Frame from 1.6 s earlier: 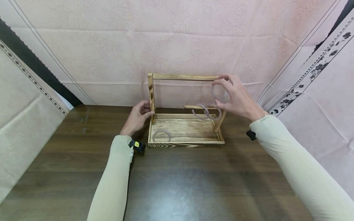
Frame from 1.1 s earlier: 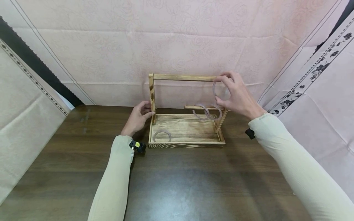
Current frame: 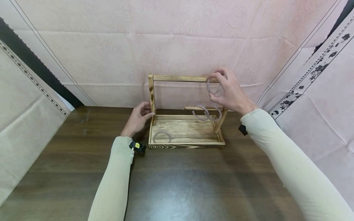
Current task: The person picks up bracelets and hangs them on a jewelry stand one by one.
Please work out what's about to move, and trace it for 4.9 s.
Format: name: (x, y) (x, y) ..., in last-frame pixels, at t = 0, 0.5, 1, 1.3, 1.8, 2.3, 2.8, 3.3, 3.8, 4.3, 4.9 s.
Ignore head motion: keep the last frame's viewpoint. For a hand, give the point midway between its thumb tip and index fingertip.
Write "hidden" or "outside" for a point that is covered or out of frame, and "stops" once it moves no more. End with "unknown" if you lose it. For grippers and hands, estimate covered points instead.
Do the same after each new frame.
pale lilac bangle: (216, 87) (213, 87) (210, 87) (209, 87) (206, 87) (203, 87) (199, 87) (194, 87) (190, 87) (187, 87) (183, 86)
right hand: (208, 86) (205, 87) (202, 88) (201, 87) (198, 87) (195, 88) (193, 88) (187, 88) (183, 88) (180, 87) (175, 87)

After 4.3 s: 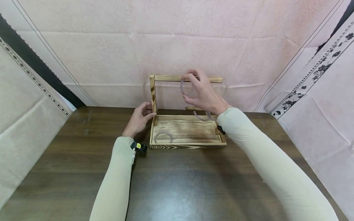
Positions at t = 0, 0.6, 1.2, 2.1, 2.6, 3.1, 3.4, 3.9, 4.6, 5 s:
pale lilac bangle: (188, 87) (184, 87) (179, 87) (172, 83) stops
right hand: (181, 88) (176, 87) (171, 87) (173, 89) (175, 97) (176, 104) (174, 110) (169, 117) (162, 128) (161, 133)

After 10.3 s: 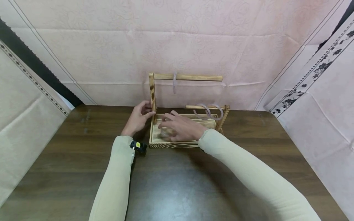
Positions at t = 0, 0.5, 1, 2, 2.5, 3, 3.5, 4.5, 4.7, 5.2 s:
pale lilac bangle: (168, 132) (170, 133) (173, 132) (178, 130) (181, 129) (185, 128) (188, 127) (193, 119) (195, 116) (201, 113)
right hand: (162, 134) (164, 135) (166, 135) (171, 135) (175, 134) (178, 134) (182, 132) (187, 123) (189, 120) (193, 116)

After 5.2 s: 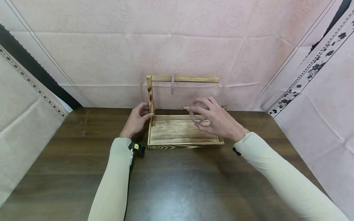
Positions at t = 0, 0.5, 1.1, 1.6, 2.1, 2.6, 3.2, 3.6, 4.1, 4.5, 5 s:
pale lilac bangle: (198, 114) (201, 111) (204, 107) (206, 103) (209, 101) (213, 99) (216, 96) (216, 94) (216, 92) (217, 90) (215, 88)
right hand: (190, 117) (194, 114) (196, 110) (199, 105) (202, 103) (205, 100) (208, 96) (207, 93) (207, 92) (209, 90) (207, 88)

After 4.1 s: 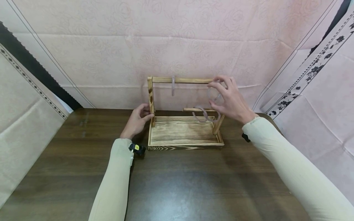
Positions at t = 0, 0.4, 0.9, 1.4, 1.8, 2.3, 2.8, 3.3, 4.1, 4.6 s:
pale lilac bangle: (216, 93) (217, 92) (216, 89) (212, 89) (208, 89) (204, 88) (201, 89) (197, 89) (193, 88) hidden
right hand: (208, 93) (210, 91) (208, 89) (204, 89) (201, 89) (199, 90) (195, 90) (192, 90) (188, 90) unknown

